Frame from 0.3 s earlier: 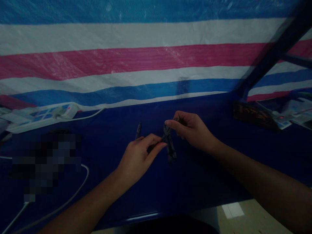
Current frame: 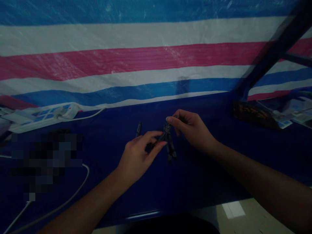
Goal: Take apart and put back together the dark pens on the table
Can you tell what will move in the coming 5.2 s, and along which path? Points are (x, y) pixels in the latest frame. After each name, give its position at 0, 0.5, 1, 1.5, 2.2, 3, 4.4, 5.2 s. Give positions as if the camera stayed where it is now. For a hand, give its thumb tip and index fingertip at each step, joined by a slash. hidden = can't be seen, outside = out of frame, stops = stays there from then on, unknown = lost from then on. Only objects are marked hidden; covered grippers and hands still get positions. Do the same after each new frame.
dark pen with grey grip: (163, 136) (169, 142) (168, 144) (164, 142) (160, 141) (162, 144) stops
dark pen with grey grip: (138, 131) (138, 131) (138, 131) (138, 131) (138, 131) (142, 133) (168, 139) (161, 134)
left hand: (164, 143)/(163, 135) (175, 170)/(177, 164) (175, 173)/(177, 159) (170, 166)/(173, 159) (163, 165)/(165, 161) (143, 142)/(141, 141) (166, 144)/(161, 159) (158, 137)/(158, 145)
right hand: (163, 118)/(174, 126) (162, 123)/(170, 132) (160, 128)/(166, 136) (158, 135)/(164, 141) (168, 130)/(175, 136) (166, 131)/(171, 136) (162, 140)/(175, 147) (165, 128)/(166, 129)

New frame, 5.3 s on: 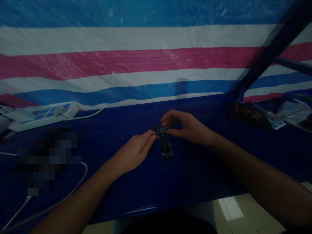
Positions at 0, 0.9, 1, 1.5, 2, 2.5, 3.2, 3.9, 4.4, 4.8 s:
dark pen with grey grip: (160, 132) (159, 130) (159, 130) (159, 125) (157, 129) (158, 134) (158, 132) (158, 134) (158, 132) (163, 137)
left hand: (157, 137)/(157, 143) (156, 136)/(158, 138) (156, 136)/(159, 138) (154, 134)/(156, 137) (156, 136)/(158, 137) (159, 139)/(159, 137) (158, 137)/(158, 137) (160, 140)/(157, 138) (159, 138)/(158, 134) (166, 150)/(168, 135)
right hand: (164, 133)/(162, 124) (164, 125)/(168, 126) (166, 125)/(166, 121) (173, 108)/(173, 108) (165, 122)/(164, 119) (164, 124)/(174, 129) (166, 126)/(170, 122) (166, 129)/(167, 126) (164, 119)/(177, 133) (165, 113)/(178, 126)

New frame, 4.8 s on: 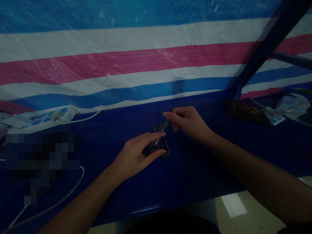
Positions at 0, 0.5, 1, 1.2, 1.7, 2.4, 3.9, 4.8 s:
dark pen with grey grip: (159, 136) (162, 141) (159, 141) (159, 140) (154, 136) (153, 139) (148, 140) (154, 139)
left hand: (164, 150)/(165, 134) (171, 168)/(168, 160) (171, 172)/(168, 157) (171, 168)/(167, 158) (166, 160)/(162, 148) (163, 151)/(160, 149) (158, 155)/(154, 150) (158, 161)/(159, 153)
right hand: (161, 113)/(175, 125) (158, 121)/(169, 132) (155, 130)/(165, 135) (155, 130)/(165, 135) (159, 122)/(167, 133) (162, 124)/(168, 132) (166, 134)/(164, 130) (165, 135)/(164, 130)

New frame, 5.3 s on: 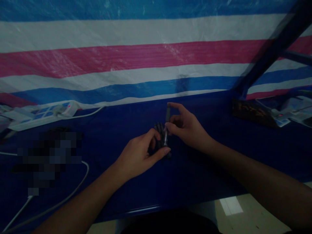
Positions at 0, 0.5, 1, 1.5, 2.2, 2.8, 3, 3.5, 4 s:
dark pen with grey grip: (167, 129) (168, 131) (166, 130) (168, 134) (161, 128) (159, 126) (159, 126) (159, 123) (161, 118)
left hand: (167, 147)/(160, 143) (159, 140)/(160, 136) (160, 138)/(158, 132) (162, 142)/(159, 150) (154, 134)/(154, 144) (155, 133)/(152, 140) (154, 133)/(152, 140) (151, 129)/(154, 137) (151, 129)/(155, 132)
right hand: (164, 125)/(164, 108) (160, 122)/(172, 137) (165, 117)/(185, 134) (166, 123)/(186, 133) (167, 121)/(169, 125) (167, 124)/(168, 111) (167, 126)/(167, 113) (169, 121)/(170, 115) (174, 107)/(176, 102)

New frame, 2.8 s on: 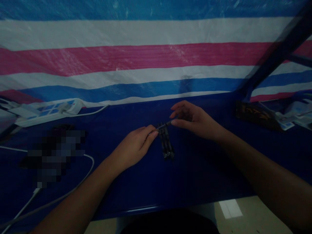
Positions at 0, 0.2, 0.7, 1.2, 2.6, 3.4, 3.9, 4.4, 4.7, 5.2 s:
dark pen with grey grip: (163, 126) (163, 126) (163, 123) (165, 119) (163, 122) (163, 129) (167, 133) (172, 138) (170, 138) (167, 134)
left hand: (158, 133)/(155, 140) (157, 133)/(154, 140) (154, 129)/(157, 137) (154, 128)/(158, 132) (154, 129)/(158, 127) (158, 133)/(160, 133) (168, 150)/(172, 136) (175, 167)/(174, 157) (175, 166)/(173, 159) (177, 158)/(174, 152)
right hand: (171, 124)/(171, 112) (171, 126)/(171, 114) (172, 121)/(174, 116) (178, 108)/(180, 103) (171, 122)/(174, 119) (170, 118)/(183, 131) (171, 111)/(182, 125) (167, 119)/(177, 130) (167, 122)/(173, 129) (161, 132)/(168, 124)

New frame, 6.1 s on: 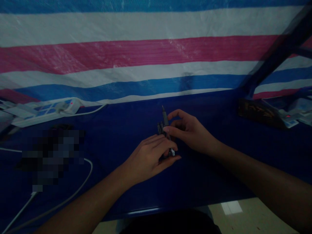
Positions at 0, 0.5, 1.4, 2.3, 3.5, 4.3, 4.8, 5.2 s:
dark pen with grey grip: (168, 131) (169, 133) (171, 132) (177, 129) hidden (178, 137) stops
dark pen with grey grip: (169, 140) (169, 140) (169, 140) (169, 140) (167, 131) (170, 130) (172, 133) (162, 125)
left hand: (180, 155)/(176, 151) (183, 163)/(177, 152) (179, 162)/(179, 143) (166, 148)/(167, 145) (157, 140)/(151, 146) (163, 137)/(160, 139) (160, 137)/(158, 158) (155, 130)/(157, 137)
right hand: (163, 130)/(167, 122) (162, 131)/(167, 123) (165, 126)/(169, 119) (168, 137)/(171, 136) (165, 136)/(165, 122) (171, 117)/(188, 133) (172, 129)/(185, 136) (172, 125)/(174, 118)

